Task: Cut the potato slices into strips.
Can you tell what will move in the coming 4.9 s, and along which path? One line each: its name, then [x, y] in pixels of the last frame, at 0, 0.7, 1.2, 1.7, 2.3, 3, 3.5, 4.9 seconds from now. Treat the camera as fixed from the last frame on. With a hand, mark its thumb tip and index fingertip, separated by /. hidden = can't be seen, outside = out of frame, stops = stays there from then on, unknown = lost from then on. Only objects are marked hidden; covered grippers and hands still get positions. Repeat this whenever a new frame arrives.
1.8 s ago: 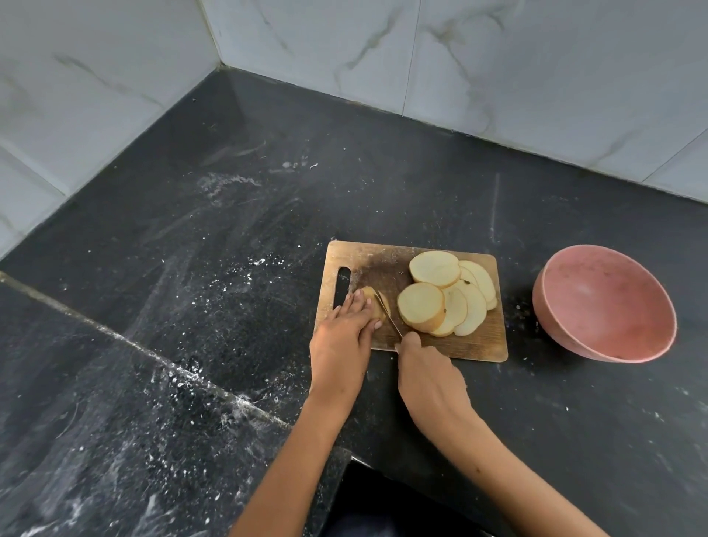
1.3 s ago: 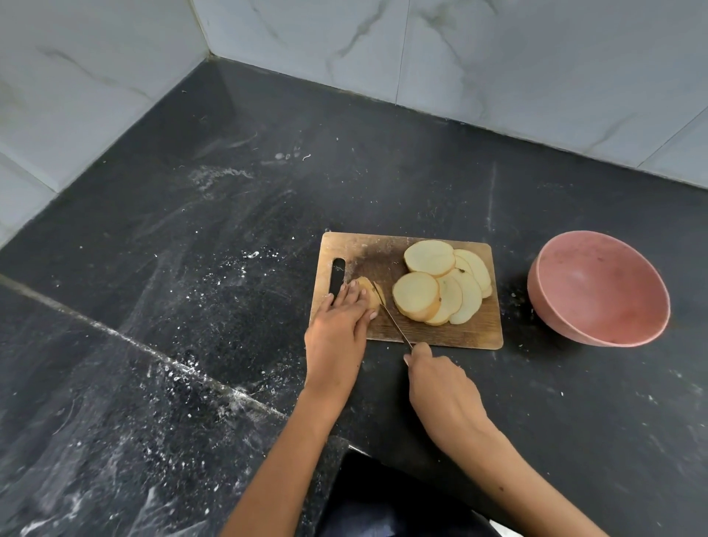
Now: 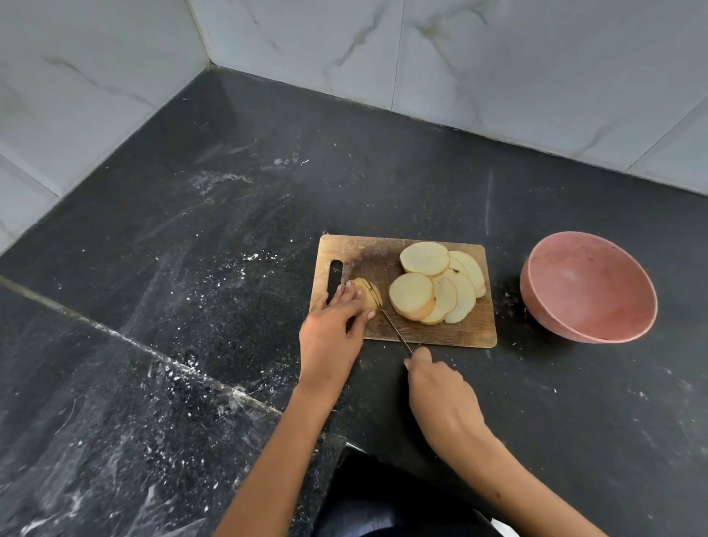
small knife with yellow handle: [406, 345] [381, 307] [382, 303] [378, 302] [380, 305] [402, 313] [380, 308] [405, 346]
right hand: [410, 357]/[414, 367] [383, 314]/[386, 322] [382, 309]/[385, 324] [379, 310]/[384, 323] [383, 317]/[383, 322] [399, 318]/[403, 334] [382, 312]/[389, 323] [407, 357]/[415, 365]

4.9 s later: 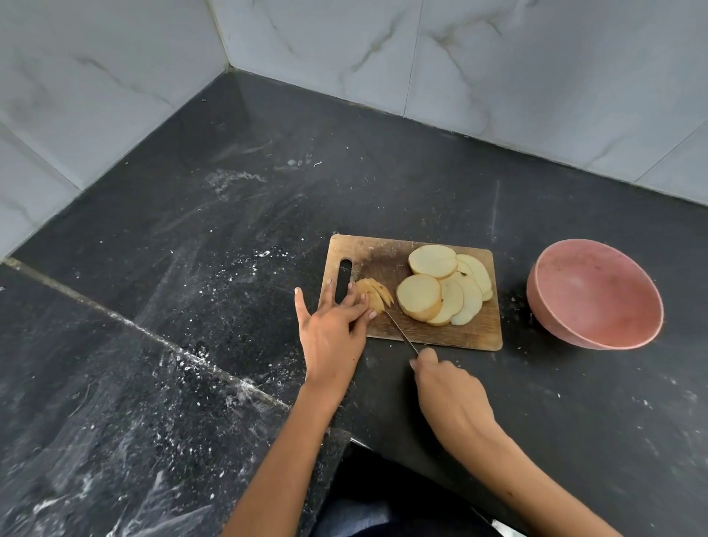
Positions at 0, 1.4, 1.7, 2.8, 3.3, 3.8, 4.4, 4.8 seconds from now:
small knife with yellow handle: [412, 345] [381, 312] [380, 307] [414, 346] [388, 315] [376, 310] [391, 328] [405, 345]
right hand: [413, 357]/[420, 365] [394, 328]/[390, 323] [391, 322]/[388, 320] [415, 353]/[424, 366] [386, 315]/[395, 328] [389, 326]/[386, 323] [405, 351]/[400, 341] [415, 364]/[415, 362]

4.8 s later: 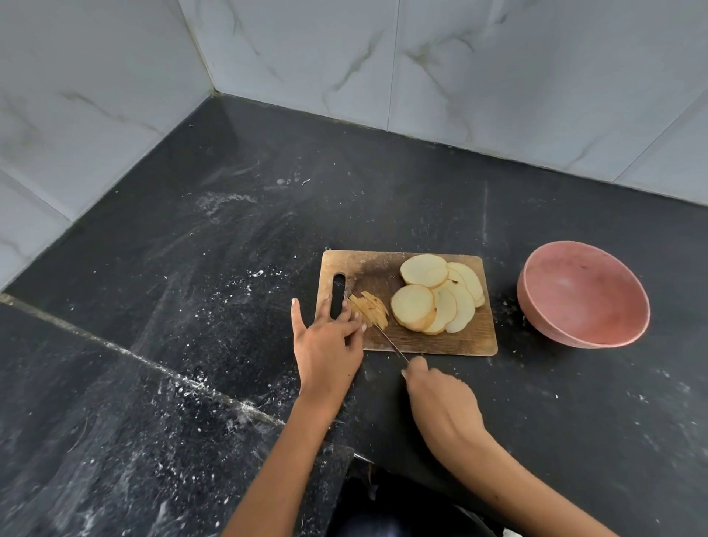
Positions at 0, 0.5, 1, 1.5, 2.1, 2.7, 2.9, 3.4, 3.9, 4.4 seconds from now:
small knife with yellow handle: [402, 355] [384, 325] [371, 325] [384, 339] [407, 352] [419, 316] [422, 315] [393, 290] [371, 287] [384, 282]
brown-skinned potato end slice: [368, 310] [368, 309] [367, 310] [367, 311] [367, 310] [376, 312] [374, 314] [373, 318] [366, 324] [376, 316]
left hand: [358, 326]/[359, 323] [358, 325]/[358, 319] [355, 328]/[360, 326] [353, 329]/[357, 328] [355, 330]/[356, 326] [367, 327]/[377, 288] [364, 320]/[385, 295] [367, 334]/[368, 299] [362, 334]/[363, 301] [365, 333]/[372, 301]
right hand: [413, 375]/[413, 372] [383, 327]/[391, 344] [386, 339]/[384, 332] [399, 357]/[394, 350] [409, 359]/[418, 380] [415, 322]/[421, 350] [417, 321]/[423, 348] [390, 318]/[401, 313] [376, 312]/[377, 305] [382, 312]/[384, 296]

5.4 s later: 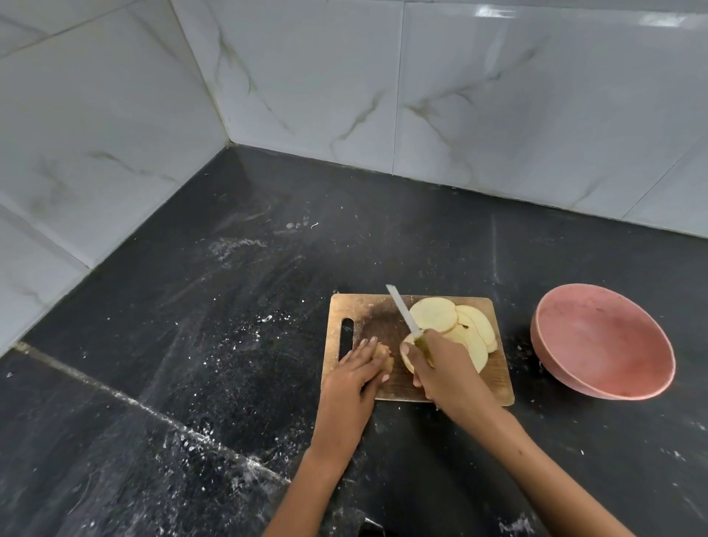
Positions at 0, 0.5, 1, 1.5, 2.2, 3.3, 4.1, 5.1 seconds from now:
small knife with yellow handle: [414, 329] [400, 366] [405, 382] [426, 416] [391, 365] [419, 394] [394, 375] [392, 377]
left hand: [386, 371]/[387, 347] [381, 370]/[383, 351] [381, 371]/[383, 354] [384, 369]/[385, 351] [378, 375]/[376, 352] [380, 375]/[377, 349] [375, 376]/[374, 357] [373, 375]/[376, 361]
right hand: [402, 342]/[412, 353] [399, 374]/[401, 388] [404, 395]/[407, 397] [427, 429]/[434, 441] [391, 376]/[394, 385] [416, 401]/[424, 424] [394, 376]/[403, 384] [407, 399]/[403, 390]

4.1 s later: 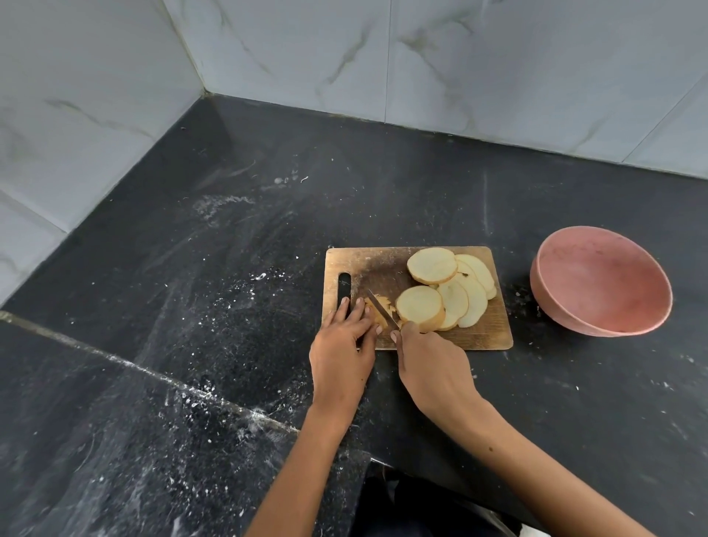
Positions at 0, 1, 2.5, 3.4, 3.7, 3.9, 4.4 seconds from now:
small knife with yellow handle: [394, 324] [392, 328] [382, 322] [400, 350] [408, 349] [414, 348] [400, 317]
right hand: [394, 325]/[403, 333] [407, 347]/[403, 339] [394, 338]/[393, 330] [415, 374]/[410, 371] [413, 358]/[420, 368] [413, 354]/[423, 368] [399, 322]/[409, 330]

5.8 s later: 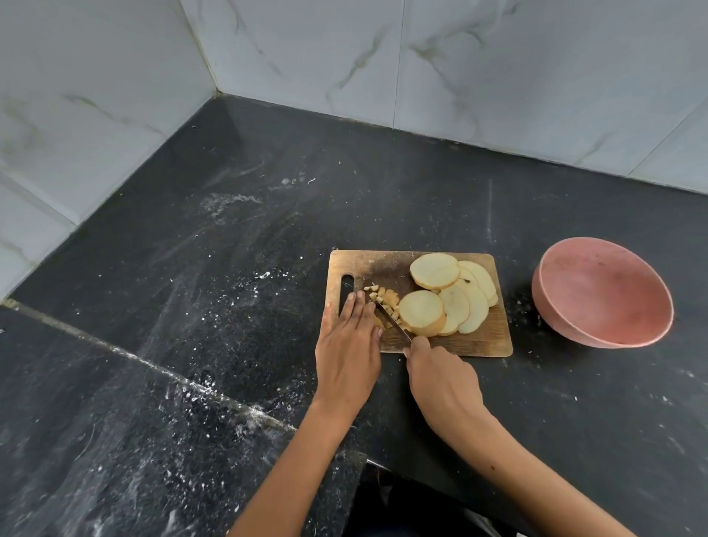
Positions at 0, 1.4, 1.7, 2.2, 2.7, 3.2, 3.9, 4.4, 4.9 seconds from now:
small knife with yellow handle: [405, 334] [388, 333] [396, 346] [411, 355] [409, 336] [396, 327] [382, 335] [394, 353] [415, 367]
left hand: [376, 326]/[368, 308] [371, 325]/[373, 325] [371, 330]/[373, 327] [372, 329]/[375, 327] [373, 327]/[371, 316] [372, 330]/[373, 326] stops
right hand: [409, 348]/[413, 349] [401, 354]/[398, 347] [403, 359]/[405, 361] [412, 363]/[420, 374] [405, 340]/[415, 351] [394, 332]/[407, 347] [392, 354]/[392, 350] [399, 365]/[401, 366] [414, 377]/[425, 390]

